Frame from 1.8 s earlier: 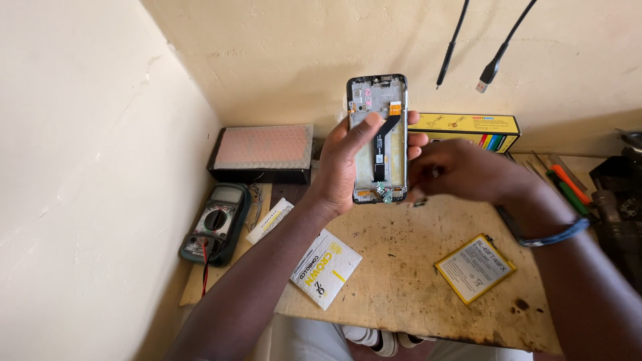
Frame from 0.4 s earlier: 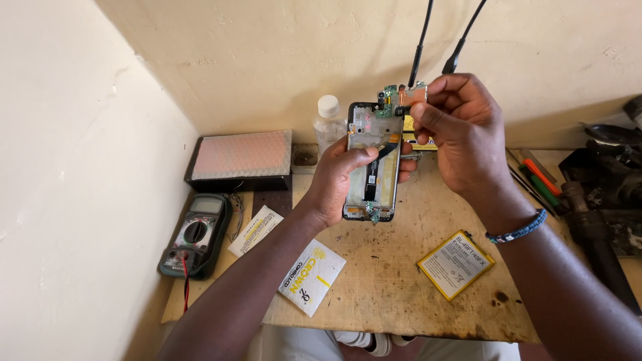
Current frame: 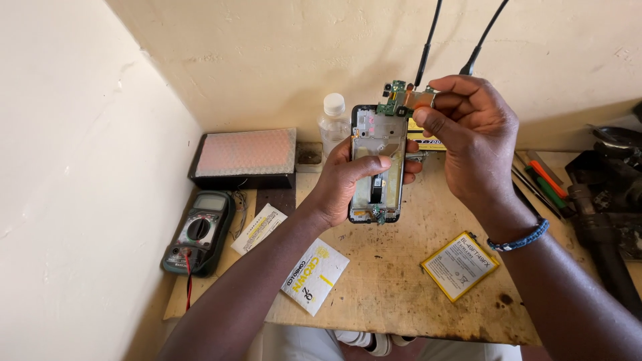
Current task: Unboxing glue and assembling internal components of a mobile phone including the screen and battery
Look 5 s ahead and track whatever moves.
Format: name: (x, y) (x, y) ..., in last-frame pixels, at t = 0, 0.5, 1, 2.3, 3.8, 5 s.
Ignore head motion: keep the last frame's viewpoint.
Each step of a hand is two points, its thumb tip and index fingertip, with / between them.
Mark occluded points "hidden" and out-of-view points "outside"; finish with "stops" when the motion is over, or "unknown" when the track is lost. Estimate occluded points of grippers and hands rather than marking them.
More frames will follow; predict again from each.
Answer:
opened phone frame with screen and flex cable: (378, 163) (381, 165) (367, 154) (375, 164) (379, 170) (382, 171)
green phone motherboard with copper shield: (407, 99) (427, 89) (420, 102) (424, 96) (389, 129) (388, 128)
left hand: (389, 161)/(404, 135) (391, 176)/(405, 134) (368, 175)/(393, 123) (381, 181)/(400, 136) (388, 183)/(405, 139) (384, 139)/(401, 113)
right hand: (416, 113)/(434, 88) (432, 106)/(463, 89) (429, 113)/(445, 95) (439, 107)/(456, 90) (403, 130)/(404, 119) (393, 134)/(408, 96)

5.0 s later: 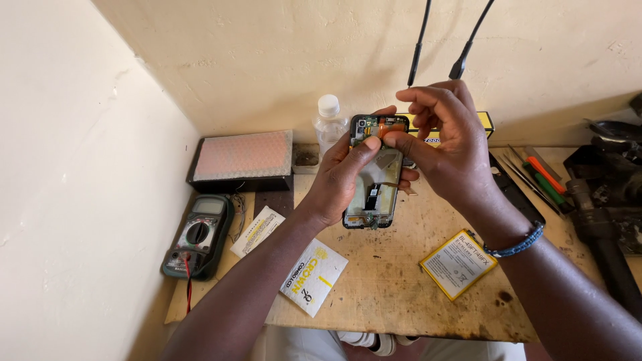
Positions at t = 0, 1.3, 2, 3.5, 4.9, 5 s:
opened phone frame with screen and flex cable: (376, 171) (377, 181) (374, 178) (363, 171) stops
green phone motherboard with copper shield: (381, 128) (384, 140) (381, 139) (361, 129) stops
left hand: (376, 139)/(394, 113) (381, 142)/(392, 124) (387, 146)/(399, 114) (363, 130)/(374, 108) (325, 120)/(386, 114) (321, 119)/(389, 114)
right hand: (386, 134)/(400, 96) (395, 123)/(398, 130) (391, 133)/(394, 134) (394, 130)/(372, 120) (396, 124)/(393, 115) (399, 124)/(396, 116)

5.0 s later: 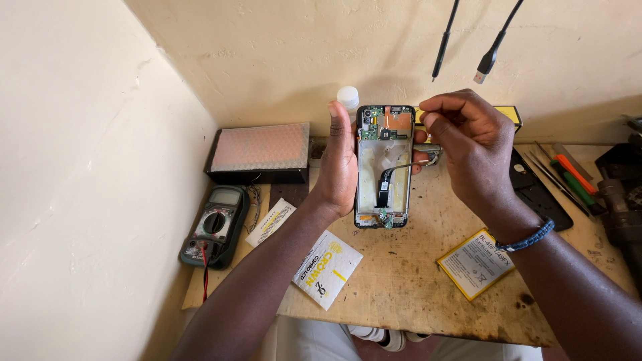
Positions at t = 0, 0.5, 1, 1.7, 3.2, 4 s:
opened phone frame with screen and flex cable: (384, 166) (385, 167) (382, 166) (370, 148) (381, 162) (385, 162)
green phone motherboard with copper shield: (385, 123) (386, 124) (382, 122) (356, 105) (367, 122) (372, 123)
left hand: (342, 111)/(411, 107) (343, 109)/(414, 111) (358, 110)/(404, 106) (364, 114)/(366, 85) (335, 122)/(367, 101) (343, 125)/(370, 102)
right hand: (422, 117)/(419, 109) (435, 109)/(432, 103) (435, 108)/(429, 101) (409, 131)/(412, 131) (387, 146)/(390, 112) (392, 145)/(393, 117)

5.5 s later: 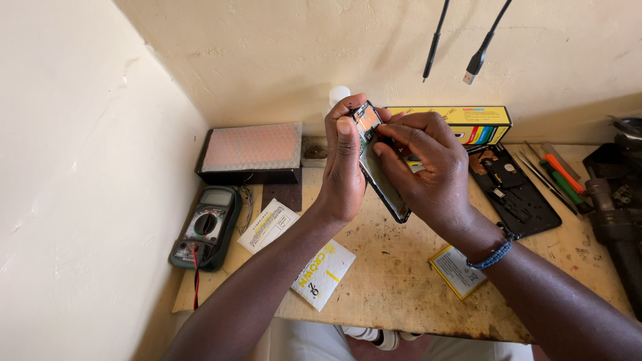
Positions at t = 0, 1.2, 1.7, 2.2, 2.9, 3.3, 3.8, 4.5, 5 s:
opened phone frame with screen and flex cable: (379, 162) (377, 162) (378, 163) (377, 162) (365, 158) (371, 158) stops
green phone motherboard with copper shield: (365, 122) (362, 121) (362, 121) (360, 119) (350, 115) (359, 117) (369, 113) stops
left hand: (338, 125)/(365, 101) (338, 123)/(362, 100) (331, 118)/(357, 95) (330, 114)/(361, 94) (310, 101)/(354, 86) (324, 104)/(368, 97) (385, 155)/(384, 106) (390, 154)/(390, 112) (390, 140)/(388, 109)
right hand: (380, 144)/(378, 126) (377, 146)/(375, 124) (385, 133)/(376, 120) (385, 133)/(375, 125) (375, 195)/(375, 136) (368, 168)/(378, 144) (382, 138)/(386, 143) (389, 136)/(384, 136) (384, 136)/(380, 138)

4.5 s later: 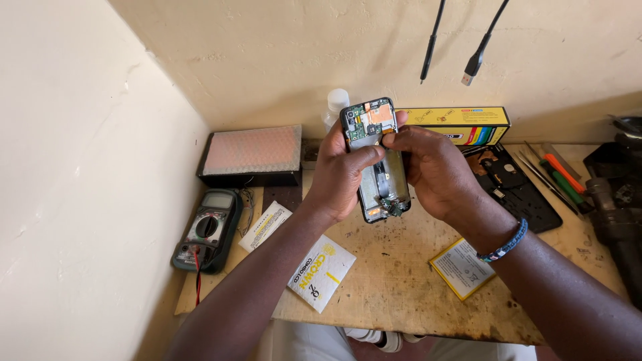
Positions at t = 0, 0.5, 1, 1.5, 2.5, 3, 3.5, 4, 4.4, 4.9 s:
green phone motherboard with copper shield: (368, 119) (365, 118) (365, 118) (379, 127) (375, 127) (360, 117) (360, 117) (365, 120) stops
left hand: (387, 155)/(387, 114) (386, 141)/(384, 111) (381, 129)/(377, 114) (396, 139)/(392, 121) (384, 121)/(388, 121) (369, 109)/(371, 116) (367, 115)/(372, 111) (371, 123)/(380, 110) (369, 124)/(379, 111) (372, 123)/(376, 116)
right hand: (387, 137)/(381, 137) (381, 138)/(377, 140) (404, 120)/(406, 115) (397, 126)/(399, 104) (393, 140)/(391, 106) (360, 207)/(385, 104) (362, 161)/(368, 128) (379, 145)/(376, 137) stops

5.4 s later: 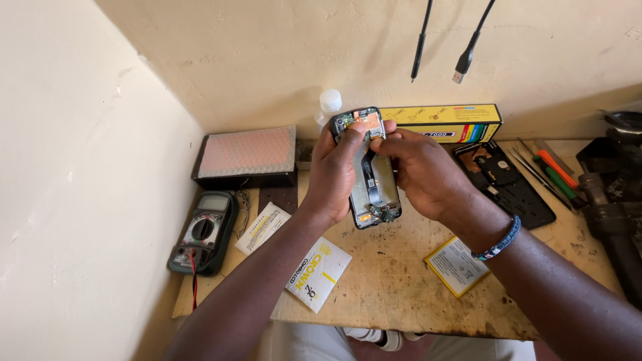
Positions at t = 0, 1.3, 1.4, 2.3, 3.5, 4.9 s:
green phone motherboard with copper shield: (358, 125) (356, 122) (351, 120) (375, 129) (364, 127) (374, 127)
left hand: (364, 123)/(368, 117) (362, 121)/(367, 111) (357, 120)/(361, 112) (379, 132)/(385, 115) (365, 125)/(375, 108) (338, 126)/(377, 114)
right hand: (369, 142)/(364, 137) (370, 143)/(366, 139) (367, 149)/(360, 143) (387, 125)/(377, 118) (420, 104)/(414, 103) (387, 140)/(394, 114)

